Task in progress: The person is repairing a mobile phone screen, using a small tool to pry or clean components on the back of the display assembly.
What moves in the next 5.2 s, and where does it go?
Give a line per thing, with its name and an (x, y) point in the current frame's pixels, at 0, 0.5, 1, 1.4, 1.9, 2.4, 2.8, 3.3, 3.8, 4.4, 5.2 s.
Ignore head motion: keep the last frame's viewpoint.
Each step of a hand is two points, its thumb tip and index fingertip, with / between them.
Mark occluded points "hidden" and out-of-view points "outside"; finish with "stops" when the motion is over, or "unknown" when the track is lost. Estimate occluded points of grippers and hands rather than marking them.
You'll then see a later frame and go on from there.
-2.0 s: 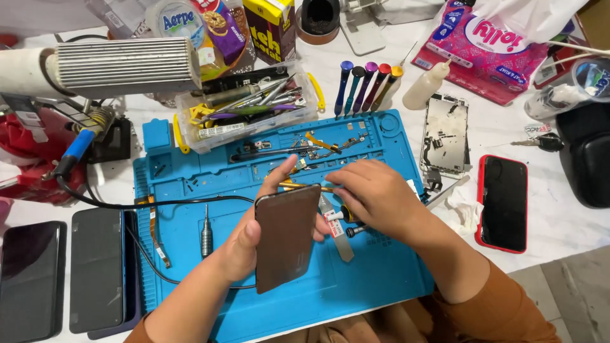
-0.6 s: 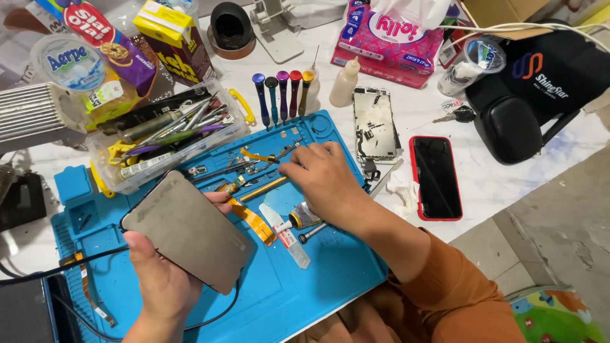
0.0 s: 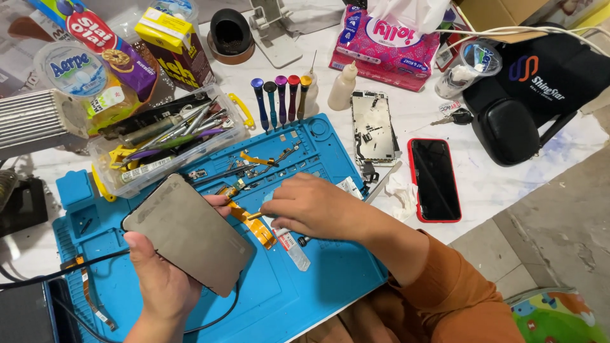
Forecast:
grey phone display panel: (189, 234) (192, 234) (192, 234) (193, 235) (196, 237) (200, 239) (205, 237) stops
keys with white tag: (455, 115) (455, 115) (455, 115) (455, 115) (455, 115) (452, 114) (457, 110) (474, 120) (469, 120) (466, 117) (458, 113)
thin gold-handled tool: (256, 215) (266, 219) (265, 219) (265, 219) (280, 214) stops
left hand: (129, 235)/(204, 195) (136, 238)/(203, 192) (137, 238)/(207, 194) (143, 239)/(212, 197) (150, 245)/(210, 196) (155, 246)/(219, 201) (163, 241)/(218, 196) stops
right hand: (274, 225)/(268, 215) (275, 224)/(267, 211) (276, 225)/(265, 211) (276, 225)/(265, 210) (377, 152)/(376, 140) (465, 106)/(464, 125) (475, 119)/(468, 125) (513, 105)/(502, 107) (504, 100)/(500, 108) (469, 133)/(471, 105) (474, 106)/(465, 114)

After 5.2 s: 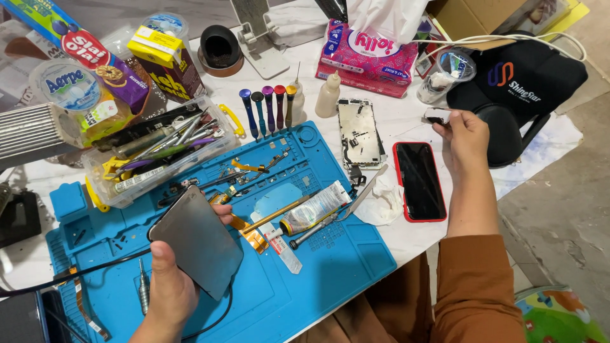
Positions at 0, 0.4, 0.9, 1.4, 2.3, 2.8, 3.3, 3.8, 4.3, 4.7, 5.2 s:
grey phone display panel: (196, 242) (189, 240) (174, 249) (178, 255) (169, 246) (202, 249) (195, 243) stops
metal tweezers: (362, 194) (362, 194) (362, 194) (349, 212) (227, 199) (253, 181) (249, 188) (244, 194) (247, 202) (246, 207) (243, 209)
left hand: (156, 245)/(212, 204) (143, 247)/(196, 195) (118, 262)/(199, 209) (120, 258)/(201, 210) (96, 245)/(180, 199) (155, 212)/(207, 192) (135, 219)/(205, 195) (124, 224)/(197, 194) (126, 225)/(195, 193) (126, 229)/(194, 192) (133, 225)/(204, 197)
right hand: (453, 111)/(445, 118) (460, 116)/(452, 108) (395, 175)/(379, 170) (360, 207)/(354, 202) (239, 210)/(219, 180) (296, 187)/(255, 167) (278, 199)/(252, 181) (287, 210)/(248, 192) (293, 209)/(246, 189) (277, 209)/(248, 197) (260, 210)/(241, 200)

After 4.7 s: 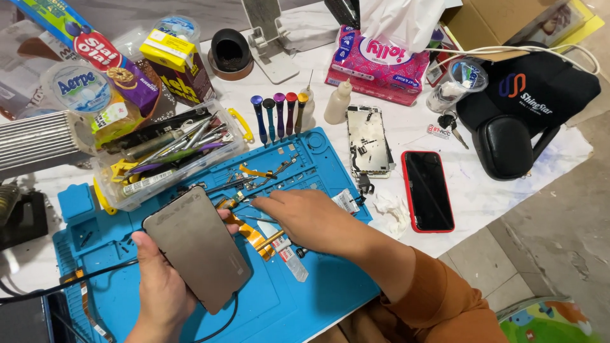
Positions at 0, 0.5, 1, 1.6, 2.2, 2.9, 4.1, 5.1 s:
grey phone display panel: (198, 249) (200, 247) (206, 247) (203, 246) (200, 245) (199, 245) (211, 256) (213, 255)
metal tweezers: (254, 213) (251, 216) (256, 210) (252, 203) (247, 205) (254, 206) (272, 226) (274, 228)
left hand: (136, 236)/(202, 198) (142, 231)/(212, 202) (151, 217)/(218, 200) (149, 220)/(217, 200) (147, 219)/(212, 199) (143, 219)/(211, 199) (162, 222)/(223, 210) (165, 222)/(232, 210)
right hand: (284, 216)/(256, 204) (268, 217)/(249, 207) (257, 224)/(241, 199) (257, 207)/(245, 194) (256, 205)/(247, 201) (254, 213)/(244, 200) (264, 236)/(244, 221) (262, 237)/(238, 224)

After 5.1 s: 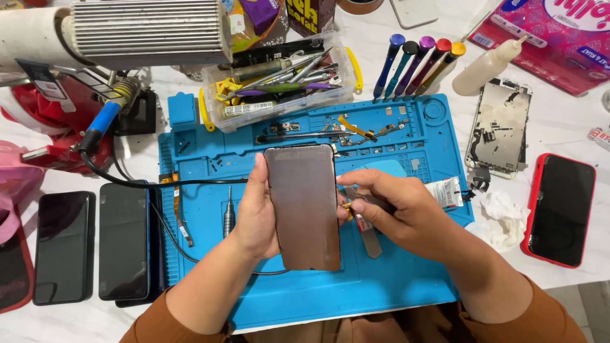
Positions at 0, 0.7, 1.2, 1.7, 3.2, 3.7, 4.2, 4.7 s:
right hand: (358, 206)/(337, 184) (360, 203)/(342, 180) (361, 205)/(344, 177) (360, 205)/(344, 175) (362, 205)/(350, 171) (362, 201)/(344, 179) (365, 195)/(350, 176) (361, 206)/(342, 181)

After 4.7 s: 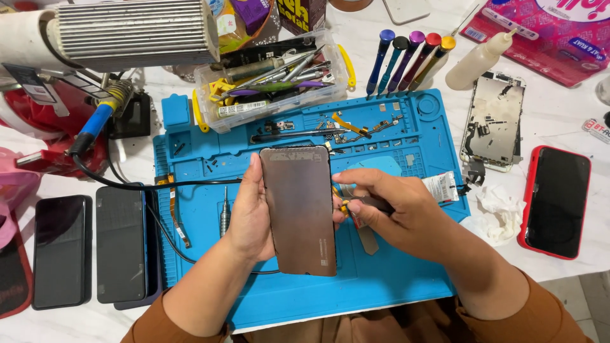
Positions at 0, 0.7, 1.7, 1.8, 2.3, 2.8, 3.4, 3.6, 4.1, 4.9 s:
metal tweezers: (372, 202) (370, 201) (372, 203) (372, 203) (370, 200) (374, 198) (390, 190) (386, 195) (376, 205) (376, 202)
right hand: (355, 204)/(336, 179) (354, 203)/(337, 180) (359, 206)/(342, 186) (358, 206)/(340, 184) (356, 201)/(339, 187) (360, 200)/(344, 188) (373, 190)/(360, 171) (371, 195)/(355, 175) (361, 205)/(342, 183) (358, 201)/(343, 185)

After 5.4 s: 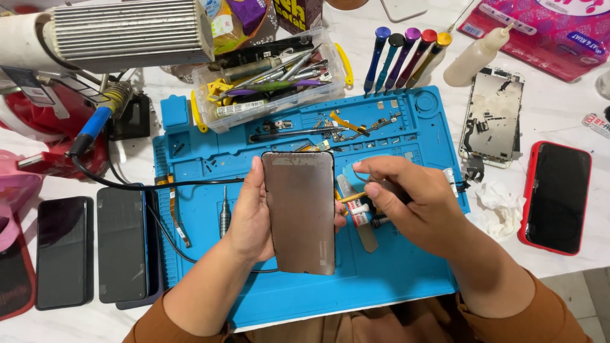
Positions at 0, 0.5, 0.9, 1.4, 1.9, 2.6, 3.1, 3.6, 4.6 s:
metal tweezers: (392, 186) (373, 202) stops
right hand: (371, 188)/(361, 168) (358, 207)/(340, 181) stops

